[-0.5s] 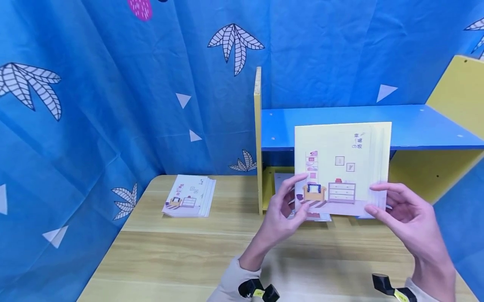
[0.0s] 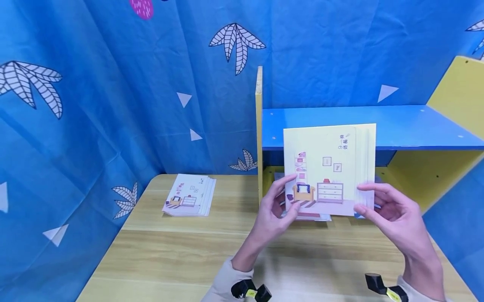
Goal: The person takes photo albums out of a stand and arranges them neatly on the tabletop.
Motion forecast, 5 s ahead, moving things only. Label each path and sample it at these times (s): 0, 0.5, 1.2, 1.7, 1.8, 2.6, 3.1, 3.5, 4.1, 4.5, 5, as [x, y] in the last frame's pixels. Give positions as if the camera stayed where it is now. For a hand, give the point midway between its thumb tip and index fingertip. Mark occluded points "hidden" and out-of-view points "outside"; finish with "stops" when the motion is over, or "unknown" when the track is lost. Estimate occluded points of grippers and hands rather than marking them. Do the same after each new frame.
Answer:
stack of albums with armchair and dresser cover: [330, 170] [317, 171] [302, 173] [288, 169] [285, 168] [269, 164] [258, 162] [251, 162] [240, 160] [232, 159] [225, 159]
left hand: [296, 191] [284, 192] [268, 192] [255, 189] [252, 188] [236, 184] [226, 180] [219, 179] [208, 177] [199, 177] [191, 176]
right hand: [358, 199] [345, 200] [329, 200] [315, 194] [312, 193] [295, 190] [283, 187] [274, 186] [264, 184] [256, 183] [250, 182]

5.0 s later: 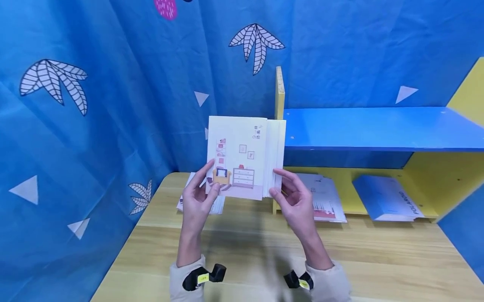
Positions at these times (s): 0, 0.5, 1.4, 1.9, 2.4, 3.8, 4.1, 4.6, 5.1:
stack of albums with armchair and dresser cover: [245, 158] [239, 161] [238, 164] [238, 168] [238, 171] [241, 183] [241, 186] [242, 189] [243, 192]
left hand: [212, 174] [207, 175] [210, 177] [212, 178] [214, 181] [219, 190] [219, 192] [220, 194] [222, 197]
right hand: [270, 181] [265, 182] [261, 183] [259, 184] [259, 187] [258, 197] [258, 199] [259, 203] [260, 205]

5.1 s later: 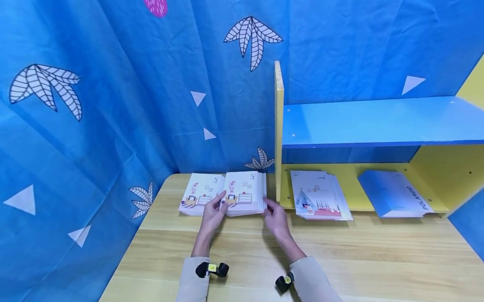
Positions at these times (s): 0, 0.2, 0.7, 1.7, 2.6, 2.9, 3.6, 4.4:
left hand: [223, 198] [223, 198] [224, 198] [221, 196] [231, 191] [235, 189] [257, 195] [284, 203]
right hand: [262, 205] [262, 205] [262, 205] [259, 205] [265, 204] [275, 203] [303, 200] [336, 199]

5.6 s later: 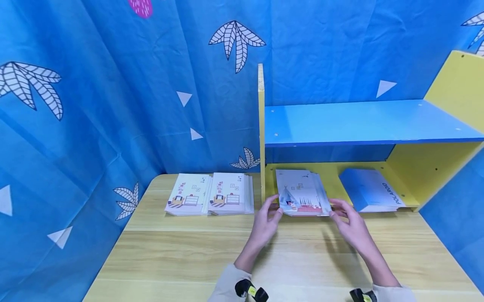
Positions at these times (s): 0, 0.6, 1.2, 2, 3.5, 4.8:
stack of albums with blue tent cover: [302, 193] [303, 193] [302, 193] [304, 195] [309, 201] [315, 195]
left hand: [279, 202] [281, 199] [284, 199] [286, 204] [288, 209] [290, 206]
right hand: [328, 207] [321, 204] [316, 202] [319, 205] [327, 217] [335, 204]

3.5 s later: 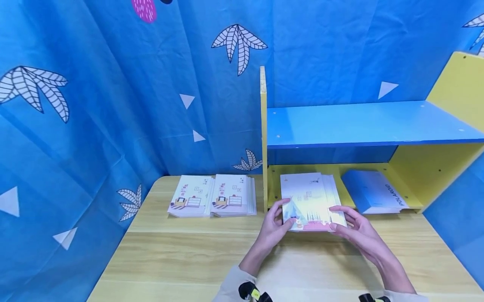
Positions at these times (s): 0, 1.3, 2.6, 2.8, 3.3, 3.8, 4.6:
stack of albums with blue tent cover: [312, 202] [317, 196] [317, 193] [315, 191] [312, 188] [308, 185] [300, 181]
left hand: [290, 210] [292, 207] [289, 204] [287, 204] [281, 200] [276, 198] [266, 195]
right hand: [329, 218] [338, 205] [341, 204] [339, 203] [336, 199] [334, 196] [328, 196]

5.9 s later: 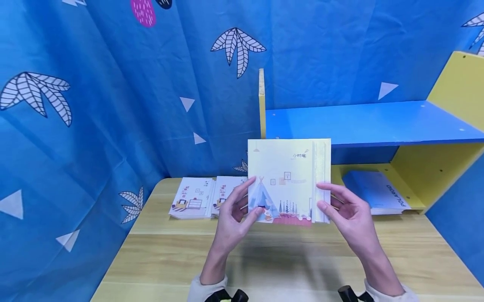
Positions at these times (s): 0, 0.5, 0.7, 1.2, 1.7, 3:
stack of albums with blue tent cover: [289, 182] [278, 180] [273, 180] [264, 180] [253, 182] [226, 188]
left hand: [255, 194] [244, 193] [240, 195] [230, 195] [219, 197] [192, 202]
right hand: [317, 195] [306, 193] [302, 193] [291, 192] [280, 194] [252, 198]

